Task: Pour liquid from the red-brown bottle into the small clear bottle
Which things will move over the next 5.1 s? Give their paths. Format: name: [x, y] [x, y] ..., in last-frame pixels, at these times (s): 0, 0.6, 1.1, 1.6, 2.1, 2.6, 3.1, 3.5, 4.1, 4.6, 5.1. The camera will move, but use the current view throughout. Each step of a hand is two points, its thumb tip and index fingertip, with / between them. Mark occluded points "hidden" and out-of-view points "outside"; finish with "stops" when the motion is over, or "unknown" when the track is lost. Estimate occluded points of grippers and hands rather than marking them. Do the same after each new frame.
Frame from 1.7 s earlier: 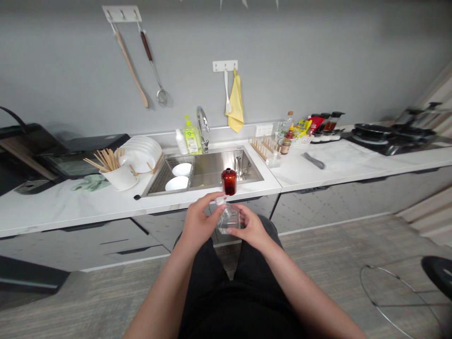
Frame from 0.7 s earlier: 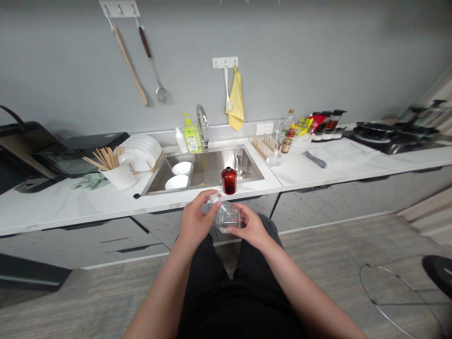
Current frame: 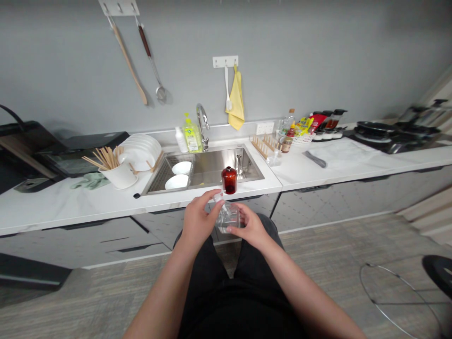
small clear square bottle: [227, 217] [228, 217] [227, 219] [224, 215] [227, 212] [225, 212] [220, 210] [202, 209] [192, 195] [202, 155] [207, 154]
red-brown bottle: [229, 181] [229, 181] [229, 181] [229, 181] [229, 181] [229, 181] [229, 181] [229, 181] [228, 181] [226, 156] [224, 159]
clear pump cap: [218, 198] [216, 198] [186, 206] [112, 207] [130, 204] [130, 202] stops
left hand: [221, 201]/[221, 191] [220, 202]/[218, 192] [189, 207]/[183, 202] [121, 205]/[115, 207] [138, 200]/[132, 199] [158, 200]/[152, 194] [219, 221]/[214, 200] [202, 217]/[195, 200] [192, 201]/[183, 188] [202, 159]/[196, 147] [208, 157]/[204, 148]
right hand: [225, 230]/[230, 206] [226, 230]/[230, 207] [225, 230]/[229, 208] [222, 225]/[226, 204] [225, 221]/[230, 203] [223, 222]/[228, 203] [217, 223]/[220, 199] [231, 196]/[238, 187] [221, 186]/[227, 170] [223, 162]/[223, 148] [221, 164]/[222, 154]

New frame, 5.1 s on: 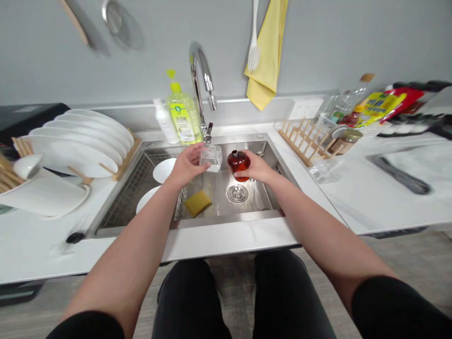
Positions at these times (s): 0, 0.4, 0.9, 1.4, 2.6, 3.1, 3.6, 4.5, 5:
small clear square bottle: [210, 158] [209, 162] [209, 165] [210, 168] stops
red-brown bottle: [239, 165] [236, 166] [236, 167] [235, 169] [234, 172] [234, 173] stops
left hand: [211, 167]/[204, 146] [211, 170]/[205, 151] [212, 173]/[208, 152] [213, 174]/[211, 152] [213, 175]/[212, 155] [214, 176]/[211, 156] [214, 177]/[213, 158] stops
right hand: [234, 177]/[235, 157] [231, 180]/[231, 157] [233, 181]/[230, 159] [233, 183]/[229, 162] [233, 186]/[229, 166] [233, 188]/[229, 169] stops

